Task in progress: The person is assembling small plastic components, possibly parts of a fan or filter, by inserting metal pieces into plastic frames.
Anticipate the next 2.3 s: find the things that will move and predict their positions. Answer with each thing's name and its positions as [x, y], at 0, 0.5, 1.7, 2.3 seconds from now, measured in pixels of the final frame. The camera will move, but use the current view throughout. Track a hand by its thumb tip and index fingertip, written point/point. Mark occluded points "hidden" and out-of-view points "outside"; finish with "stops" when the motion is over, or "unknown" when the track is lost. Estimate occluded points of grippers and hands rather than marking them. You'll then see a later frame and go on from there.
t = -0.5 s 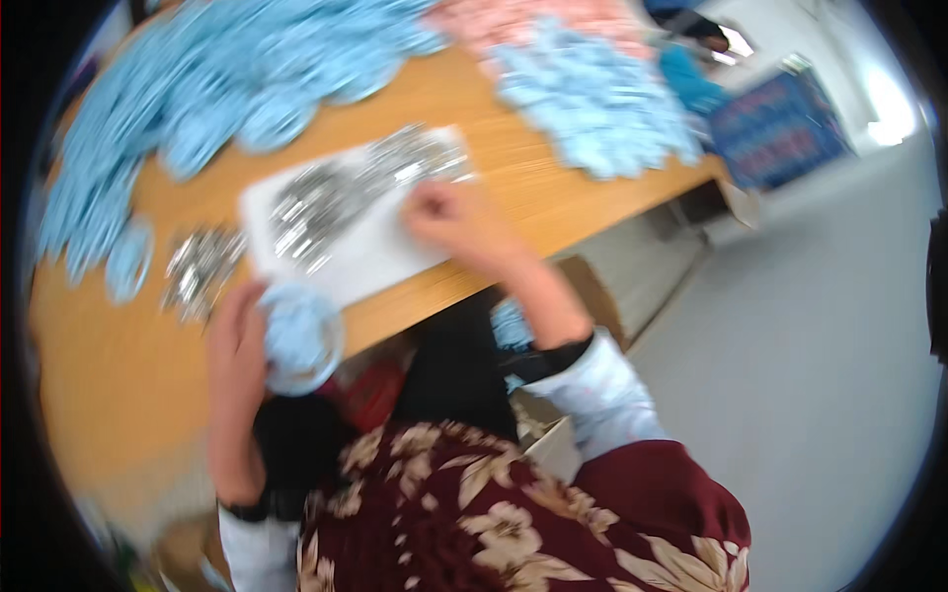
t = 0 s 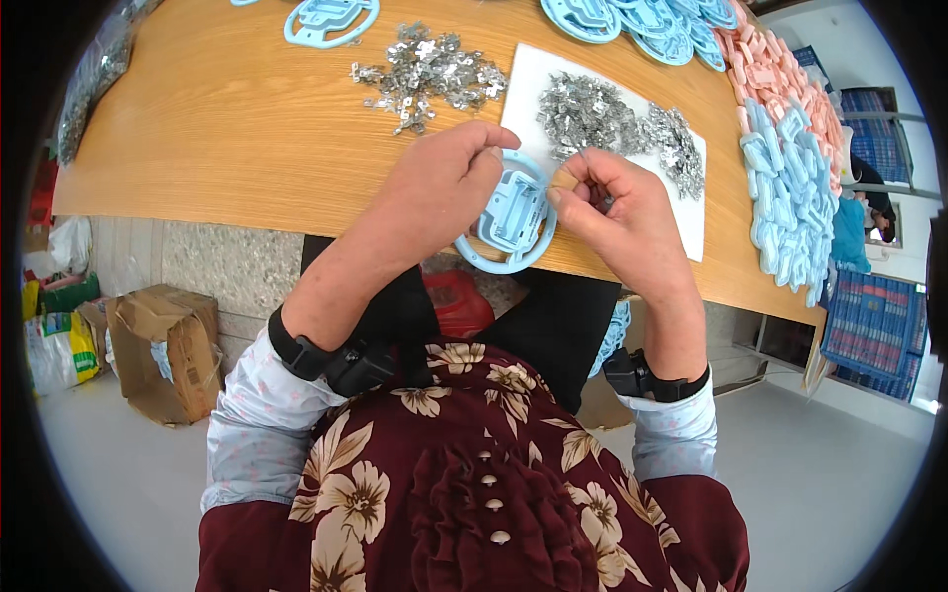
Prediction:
small flat metal piece: [566, 178] [534, 168] hidden [599, 174]
right hand: [561, 201]/[570, 194] [537, 183]/[552, 178] [578, 207]/[557, 189] [588, 192]/[579, 181]

